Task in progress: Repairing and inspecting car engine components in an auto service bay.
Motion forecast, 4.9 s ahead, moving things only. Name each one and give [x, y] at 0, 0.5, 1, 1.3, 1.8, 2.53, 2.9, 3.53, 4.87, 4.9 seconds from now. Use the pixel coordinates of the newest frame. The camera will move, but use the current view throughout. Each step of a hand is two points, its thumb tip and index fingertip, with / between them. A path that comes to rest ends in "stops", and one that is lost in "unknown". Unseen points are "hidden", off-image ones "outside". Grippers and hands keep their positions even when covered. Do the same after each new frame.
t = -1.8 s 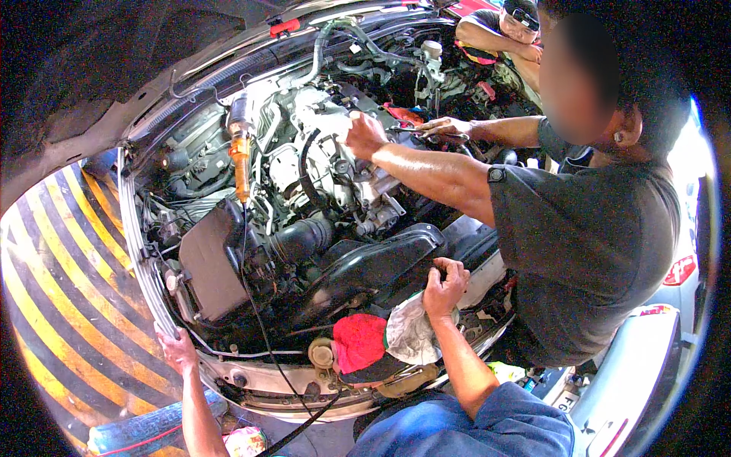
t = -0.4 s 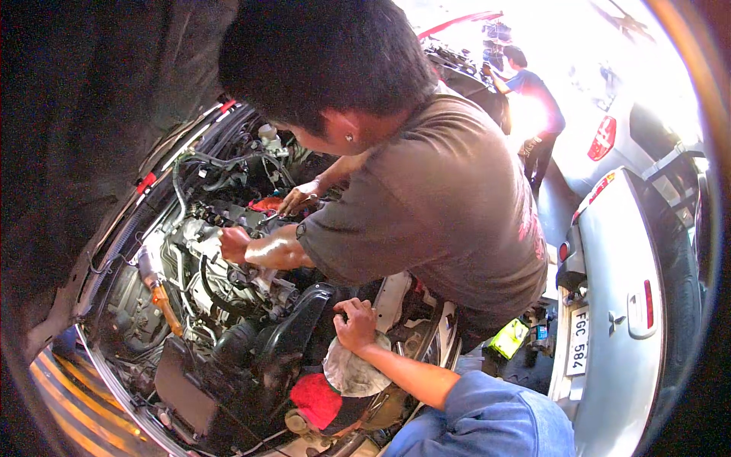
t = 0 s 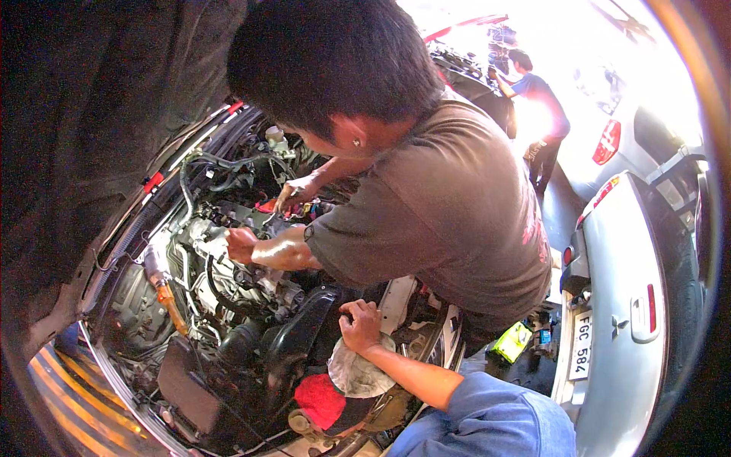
left hand: [184, 442]/[165, 450] [190, 446]/[169, 452] [179, 445]/[159, 445] [182, 447]/[163, 449] [188, 450]/[169, 451] [193, 455]/outside outside [191, 454]/[168, 454] outside outside

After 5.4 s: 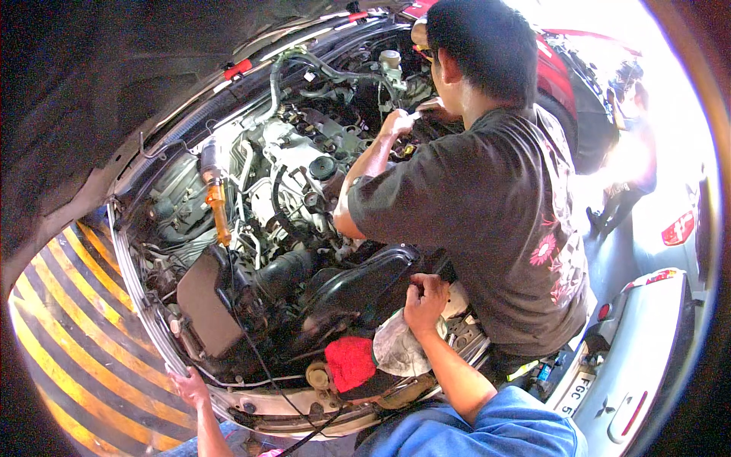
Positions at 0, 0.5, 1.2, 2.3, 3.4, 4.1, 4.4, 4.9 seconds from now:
left hand: [187, 369]/[166, 370] [189, 365]/[167, 365] [193, 360]/[169, 359] [192, 361]/[170, 362] [193, 361]/[170, 363] [193, 361]/[170, 362] [192, 361]/[170, 362] [186, 354]/[167, 352]

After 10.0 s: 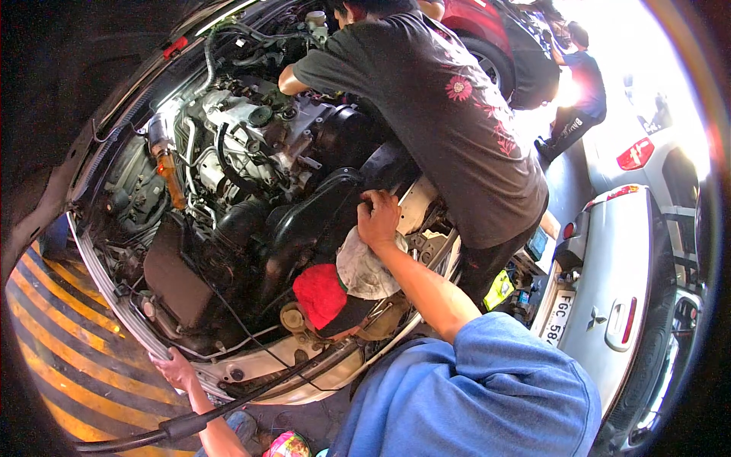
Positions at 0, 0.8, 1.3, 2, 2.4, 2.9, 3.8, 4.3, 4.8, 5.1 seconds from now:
left hand: [167, 348]/[147, 351] [170, 350]/[149, 353] [169, 349]/[149, 351] [166, 345]/[146, 345] [161, 349]/[142, 347] [166, 356]/[149, 353] [162, 330]/[145, 326] [314, 174]/[307, 151] [409, 180]/[409, 158] [430, 190]/[432, 168]
right hand: [362, 204]/[364, 197] [363, 206]/[365, 197] [359, 206]/[363, 198] [350, 205]/[357, 196] [348, 207]/[355, 197] [351, 206]/[358, 196] [351, 210]/[356, 197] [459, 318]/[458, 310] unknown

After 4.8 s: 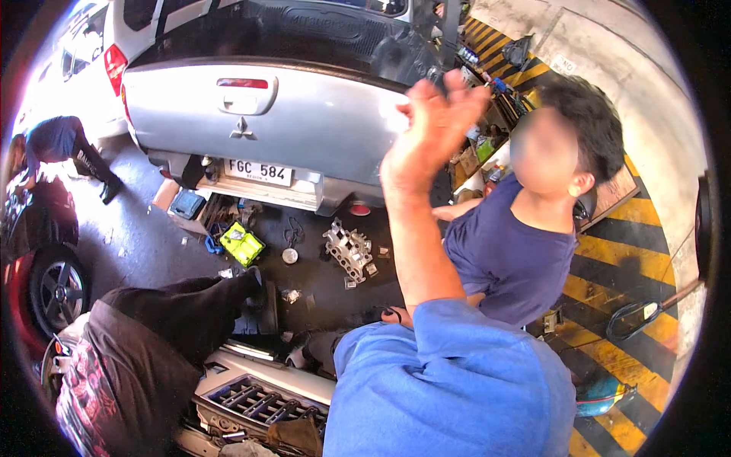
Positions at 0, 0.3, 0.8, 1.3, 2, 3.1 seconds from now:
left hand: [172, 431]/[156, 434] [169, 412]/[152, 415] [175, 455]/outside outside outside outside
right hand: [410, 104]/[470, 95] [606, 132]/[631, 148] [578, 172]/[599, 151] [242, 446]/[216, 446] outside [196, 447]/[174, 432]

